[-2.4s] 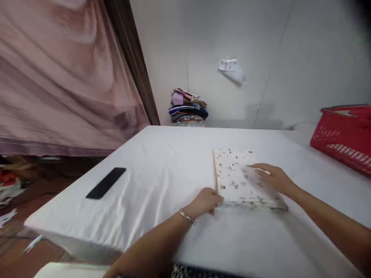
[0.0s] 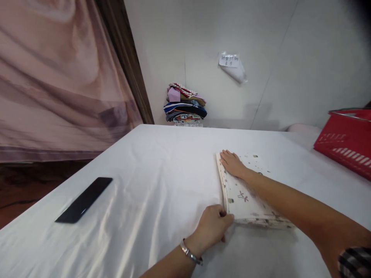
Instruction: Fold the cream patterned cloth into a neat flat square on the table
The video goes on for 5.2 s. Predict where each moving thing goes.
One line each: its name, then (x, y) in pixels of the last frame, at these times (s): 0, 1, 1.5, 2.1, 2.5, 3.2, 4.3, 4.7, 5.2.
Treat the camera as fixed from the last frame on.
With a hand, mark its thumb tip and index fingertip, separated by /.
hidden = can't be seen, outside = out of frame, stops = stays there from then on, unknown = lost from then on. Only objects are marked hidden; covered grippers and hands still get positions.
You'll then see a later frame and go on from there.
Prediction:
left hand: (232, 217)/(228, 223) (233, 214)/(227, 220) (265, 198)/(254, 181) (244, 192)/(231, 176) (242, 192)/(230, 176) (236, 163)/(226, 155) (238, 161)/(228, 154) (233, 171)/(229, 173) (236, 197)/(229, 201)
right hand: (221, 161)/(218, 155) (266, 210)/(258, 194) (263, 208)/(258, 193) (250, 176)/(249, 165) (245, 163)/(246, 158) (245, 162)/(246, 158) (265, 190)/(259, 177) (270, 199)/(265, 185) (283, 200)/(274, 189)

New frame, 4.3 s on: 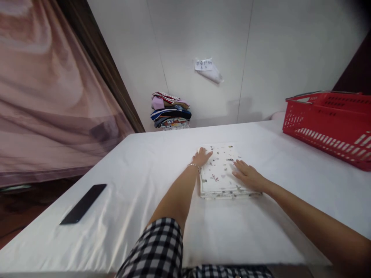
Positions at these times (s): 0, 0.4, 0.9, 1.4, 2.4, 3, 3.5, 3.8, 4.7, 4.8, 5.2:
left hand: (212, 153)/(207, 149) (205, 161)/(204, 164) (207, 182)/(203, 186) (205, 182)/(201, 186) (201, 184)/(200, 190) (208, 180)/(205, 175) (220, 178)/(209, 167) stops
right hand: (233, 173)/(232, 164) (236, 179)/(235, 169) (244, 177)/(240, 171) (244, 177)/(241, 171) (243, 178)/(241, 171) (232, 196)/(228, 183) (234, 192)/(229, 183) (229, 170)/(225, 163) (197, 155)/(197, 153) stops

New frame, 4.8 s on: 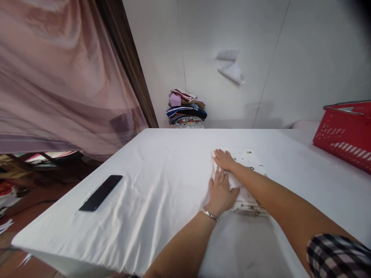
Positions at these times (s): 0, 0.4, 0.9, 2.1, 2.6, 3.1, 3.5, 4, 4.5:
right hand: (214, 157)/(213, 153) (214, 157)/(212, 154) (234, 156)/(235, 153) (284, 210)/(279, 193) (290, 210)/(281, 194) (293, 214)/(280, 196) (272, 222)/(266, 196) (259, 216)/(254, 192) (259, 217)/(254, 195)

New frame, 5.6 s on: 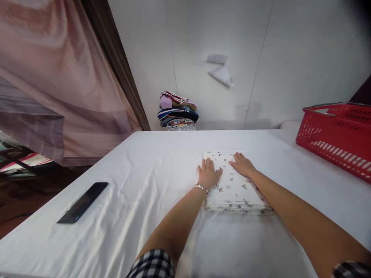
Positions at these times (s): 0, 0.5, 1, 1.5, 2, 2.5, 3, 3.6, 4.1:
cream patterned cloth: (232, 179) (232, 179) (232, 179) (231, 181) (232, 181) (234, 179) (235, 170) (255, 175) (233, 177)
left hand: (222, 169)/(214, 161) (219, 157)/(211, 153) unknown
right hand: (230, 161)/(232, 158) (230, 162)/(232, 156) (233, 161)/(234, 156) (260, 188)/(262, 178) (264, 194)/(262, 182) (266, 184)/(260, 176) (243, 170)/(240, 159) (286, 142)/(279, 136) unknown

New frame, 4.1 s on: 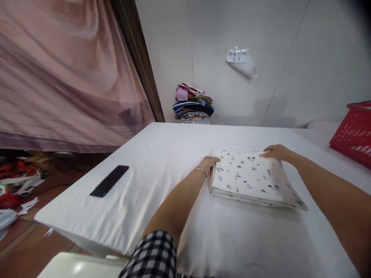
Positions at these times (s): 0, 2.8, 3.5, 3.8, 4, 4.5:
cream patterned cloth: (250, 175) (236, 178) (243, 175) (244, 175) (244, 176) (244, 178)
left hand: (221, 161)/(219, 161) (215, 174)/(210, 175) (217, 177)/(207, 176) (218, 175)/(208, 176) (218, 175)/(206, 177) (219, 178)/(206, 179)

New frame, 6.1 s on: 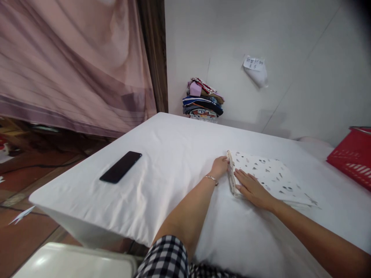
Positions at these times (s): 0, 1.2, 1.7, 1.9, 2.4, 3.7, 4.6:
left hand: (227, 163)/(228, 159) (227, 154)/(230, 151) (227, 153)/(230, 151) (226, 151)/(229, 149) (225, 152)/(228, 151) (245, 167)/(242, 160) (254, 194)/(252, 179)

